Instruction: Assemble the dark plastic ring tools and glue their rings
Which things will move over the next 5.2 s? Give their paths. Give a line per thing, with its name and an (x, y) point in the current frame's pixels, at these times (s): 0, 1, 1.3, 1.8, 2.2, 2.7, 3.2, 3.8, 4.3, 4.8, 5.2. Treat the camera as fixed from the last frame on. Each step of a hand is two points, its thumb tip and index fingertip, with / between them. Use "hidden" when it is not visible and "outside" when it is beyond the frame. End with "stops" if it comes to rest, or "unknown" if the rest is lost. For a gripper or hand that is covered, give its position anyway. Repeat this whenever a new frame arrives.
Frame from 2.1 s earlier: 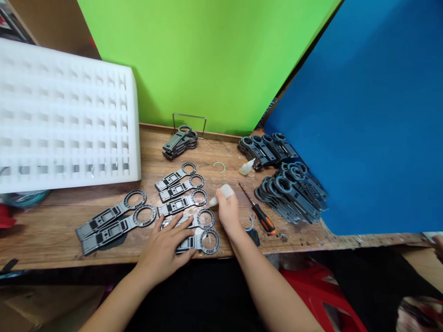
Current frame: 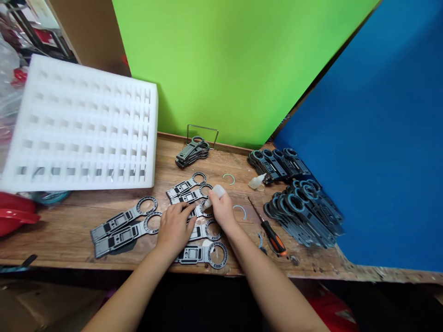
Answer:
translucent glue bottle: (215, 195) (224, 187) (228, 190) (233, 195) (224, 182) (217, 182) (221, 178) (224, 174) (227, 179) (221, 170) (211, 169)
left hand: (194, 215)/(196, 204) (194, 215)/(197, 204) (194, 216)/(196, 205) (195, 216)/(197, 206) (196, 216)/(198, 208) (195, 217)/(197, 209) (195, 217)/(197, 209) (195, 216)/(198, 209) (195, 215)/(199, 208) (193, 184)/(191, 177) (193, 186)/(193, 180)
right hand: (210, 191)/(210, 196) (220, 182)/(220, 187) (223, 186)/(224, 191) (229, 190)/(230, 196) (225, 177)/(224, 183) (213, 177)/(214, 183) unknown

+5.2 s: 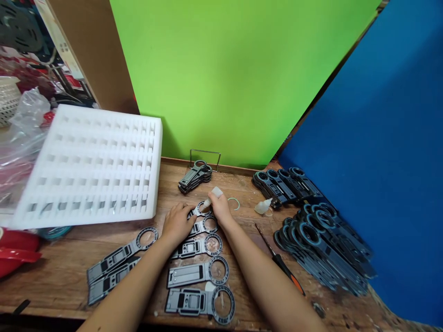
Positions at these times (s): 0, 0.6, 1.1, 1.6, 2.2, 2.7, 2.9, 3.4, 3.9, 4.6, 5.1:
translucent glue bottle: (214, 195) (208, 193) (211, 187) (219, 187) (223, 194) (223, 203) (200, 221) (158, 241) (156, 243) (156, 233) (160, 228)
left hand: (195, 214)/(195, 206) (195, 215)/(195, 207) (195, 215)/(195, 207) (195, 214)/(195, 207) (195, 215)/(195, 207) (190, 215)/(191, 205) (145, 239)/(151, 230) (132, 279)/(136, 262) stops
right hand: (209, 192)/(211, 198) (203, 190)/(206, 196) (207, 184)/(207, 190) (215, 184)/(216, 191) (217, 191)/(220, 196) (227, 190)/(223, 203) (198, 212)/(198, 221) (148, 240)/(154, 244) (145, 244)/(152, 248) (145, 234)/(152, 237) (150, 228)/(156, 231)

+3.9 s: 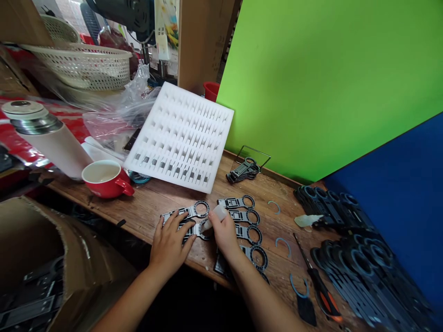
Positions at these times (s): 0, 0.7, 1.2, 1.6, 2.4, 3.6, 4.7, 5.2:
translucent glue bottle: (217, 214) (215, 207) (219, 203) (223, 204) (231, 212) (215, 202) (222, 195) (227, 198)
right hand: (210, 211)/(212, 217) (209, 204)/(210, 209) (213, 200)/(214, 205) (219, 201)/(220, 206) (225, 210)/(225, 214) (208, 199)/(209, 205) (216, 192)/(216, 198) (220, 194)/(221, 201)

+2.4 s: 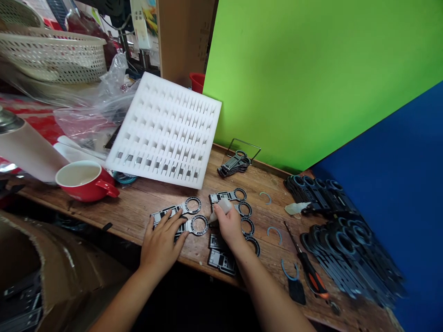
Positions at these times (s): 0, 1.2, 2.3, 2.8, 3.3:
translucent glue bottle: (222, 207) (205, 197) (212, 190) (217, 192) (218, 200)
right hand: (216, 204)/(217, 209) (198, 195)/(200, 201) (207, 187)/(207, 193) (211, 189)/(213, 196) (213, 196)/(215, 201)

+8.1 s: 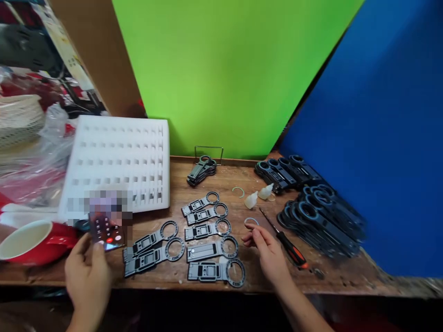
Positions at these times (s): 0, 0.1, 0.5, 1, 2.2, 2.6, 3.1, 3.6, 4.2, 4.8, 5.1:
black and orange screwdriver: (285, 243) (285, 243) (285, 243) (285, 243) (285, 243) (285, 243) (285, 243) (285, 243) (285, 243) (280, 234) (285, 236)
thin C-shaped metal ring: (251, 223) (251, 223) (251, 223) (253, 229) (236, 275) stops
thin C-shaped metal ring: hidden hidden hidden hidden (273, 254) (274, 252) (261, 255) (234, 247) (233, 246) hidden hidden
left hand: (104, 242)/(95, 232) (148, 250)/(148, 237) (217, 277)/(220, 259) (213, 278)/(217, 265) (215, 282)/(233, 276) (249, 290)/(248, 266) (216, 256)/(217, 249) (218, 252)/(220, 252) (216, 257)/(228, 252) (244, 256)/(242, 239) (246, 263)/(243, 244)
right hand: (253, 229)/(244, 226) (262, 233)/(254, 230) (272, 238)/(265, 235) (256, 226)/(253, 226) (250, 301)/(243, 282) (275, 269)/(269, 260) (269, 251)/(265, 255) (237, 240)/(233, 243) (245, 247)/(235, 239) (282, 242)/(276, 233) (289, 242)/(285, 231)

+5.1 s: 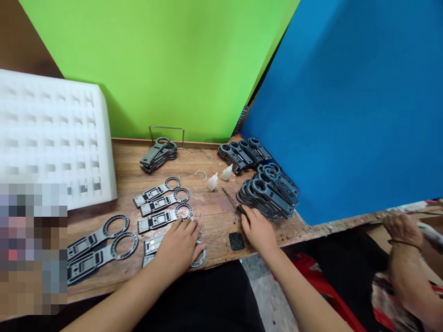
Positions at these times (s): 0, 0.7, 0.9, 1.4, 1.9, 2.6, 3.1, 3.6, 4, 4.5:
black and orange screwdriver: (239, 210) (226, 202) (226, 202) (226, 202) (226, 202) (226, 202) (226, 202) (226, 202) (226, 202) hidden
thin C-shaped metal ring: hidden (244, 224) (243, 225) (199, 212) (181, 211) stops
left hand: (204, 241)/(202, 224) (196, 243)/(197, 225) (174, 232)/(173, 219) (169, 219)/(170, 217) (168, 219)/(168, 219) (171, 222)/(180, 216) (184, 212)/(190, 208) (182, 217)/(190, 208) (169, 210)/(174, 201) (165, 210)/(170, 200)
right hand: (243, 215)/(241, 205) (249, 228)/(246, 229) (247, 229)/(246, 232) (208, 212)/(203, 205) (185, 204)/(182, 207) (196, 217)/(186, 213) (199, 205)/(191, 202) (197, 192)/(197, 183) (195, 190)/(194, 183) (190, 183)/(192, 183)

